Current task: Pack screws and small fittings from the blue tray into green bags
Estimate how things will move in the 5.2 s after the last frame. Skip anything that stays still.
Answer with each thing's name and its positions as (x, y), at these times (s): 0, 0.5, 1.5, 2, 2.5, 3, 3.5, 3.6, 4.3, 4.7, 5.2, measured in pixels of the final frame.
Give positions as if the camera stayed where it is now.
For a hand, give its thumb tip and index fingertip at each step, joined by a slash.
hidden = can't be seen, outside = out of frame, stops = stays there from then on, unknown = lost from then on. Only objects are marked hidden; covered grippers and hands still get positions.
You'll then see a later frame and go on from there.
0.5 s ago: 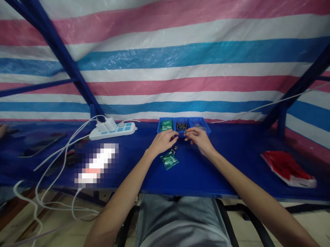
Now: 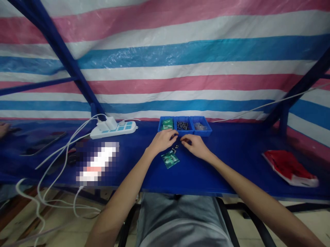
left hand: (177, 137)/(178, 135) (177, 139)/(179, 138) (181, 142)/(179, 141) (182, 141)/(181, 139) (182, 139)/(182, 138) (180, 140)/(182, 138) (182, 141)/(180, 142) (183, 141)/(180, 142) (182, 138)/(181, 140) (182, 141)/(182, 138) (183, 141)/(181, 140)

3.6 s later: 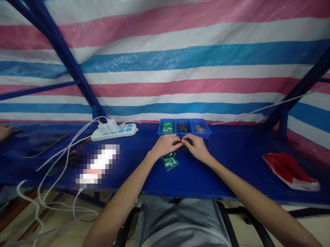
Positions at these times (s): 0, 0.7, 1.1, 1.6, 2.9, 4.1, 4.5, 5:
left hand: (182, 143)/(180, 145) (182, 141)/(181, 142) (182, 143)/(182, 140) (183, 143)/(181, 142) (182, 142)/(181, 141) (176, 140)/(178, 140) stops
right hand: (183, 140)/(182, 143) (181, 144)/(182, 147) (184, 140)/(184, 146) (184, 142)/(181, 143) (184, 139)/(185, 140) (181, 150)/(178, 149) (182, 146)/(181, 146) (183, 144)/(181, 142)

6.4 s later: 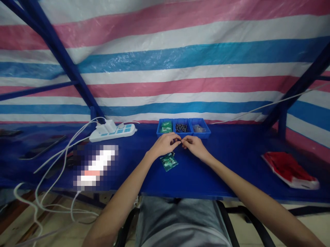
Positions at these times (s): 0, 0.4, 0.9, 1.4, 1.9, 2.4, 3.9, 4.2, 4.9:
left hand: (180, 142)/(181, 141) (180, 141)/(182, 140) (180, 139)/(182, 139) (180, 139)/(183, 137) (180, 137)/(182, 140) (180, 138)/(180, 144) (178, 136)/(180, 134) (173, 134)/(175, 132) (174, 143)/(174, 143)
right hand: (182, 141)/(182, 145) (182, 142)/(182, 146) (182, 143)/(181, 147) (183, 144)/(179, 145) (181, 142)/(180, 143) (182, 140)/(181, 140) (187, 134)/(188, 134) (188, 132)/(186, 128) (173, 172)/(169, 157)

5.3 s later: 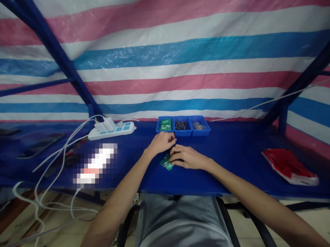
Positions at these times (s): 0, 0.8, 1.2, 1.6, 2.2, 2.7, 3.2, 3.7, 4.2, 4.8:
small green bag: (167, 163) (168, 167) (178, 146) (182, 138) (180, 131) (181, 134) (180, 132) (181, 132) (181, 134) (179, 131)
left hand: (176, 140)/(174, 142) (174, 141)/(174, 142) (175, 137)/(176, 139) (178, 138)/(181, 133) (177, 134)/(174, 137) (178, 134)/(174, 141) (178, 134)/(179, 131) (178, 139)/(178, 122) (175, 135)/(180, 130) (177, 137)/(178, 127)
right hand: (172, 165)/(169, 164) (173, 169)/(173, 172) (180, 139)/(181, 140) (186, 133)/(188, 132) (184, 134)/(184, 135) (185, 133)/(185, 136) (185, 133)/(186, 134) (186, 131)/(187, 132) (184, 133)/(184, 133) (182, 136)/(184, 142)

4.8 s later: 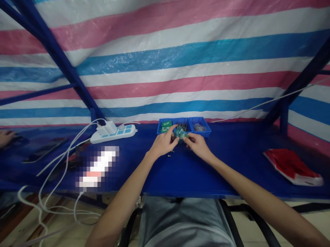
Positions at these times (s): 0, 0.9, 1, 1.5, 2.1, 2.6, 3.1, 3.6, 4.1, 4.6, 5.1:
small green bag: (179, 132) (180, 136) (180, 135) (179, 133) (166, 125) stops
left hand: (178, 139)/(178, 129) (182, 143)/(178, 135) (181, 143)/(180, 131) (179, 134)/(177, 130) (163, 121)/(164, 120) (166, 136)/(165, 135) (171, 155)/(170, 155) (177, 145)/(179, 144) (177, 147)/(179, 145) (178, 135)/(180, 134) (178, 138)/(179, 140)
right hand: (183, 138)/(185, 143) (185, 136)/(185, 135) (186, 136)/(186, 134) (185, 134)/(184, 136) (171, 120)/(169, 121) (177, 142)/(172, 141) (177, 153)/(171, 152) (185, 146)/(181, 146) (185, 145)/(180, 144) (186, 139)/(184, 138) (185, 142)/(182, 141)

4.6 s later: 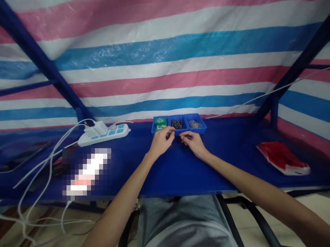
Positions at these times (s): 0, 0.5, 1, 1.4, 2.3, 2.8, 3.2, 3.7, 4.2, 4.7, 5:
left hand: (174, 134)/(176, 132) (174, 137)/(175, 139) (174, 138)/(175, 139) (179, 142)/(176, 142) (177, 140)/(176, 140) (175, 139)/(177, 138) (177, 141)/(176, 140) (178, 141)/(177, 142) (175, 138)/(176, 138) (177, 141)/(177, 140) (176, 141)/(177, 141)

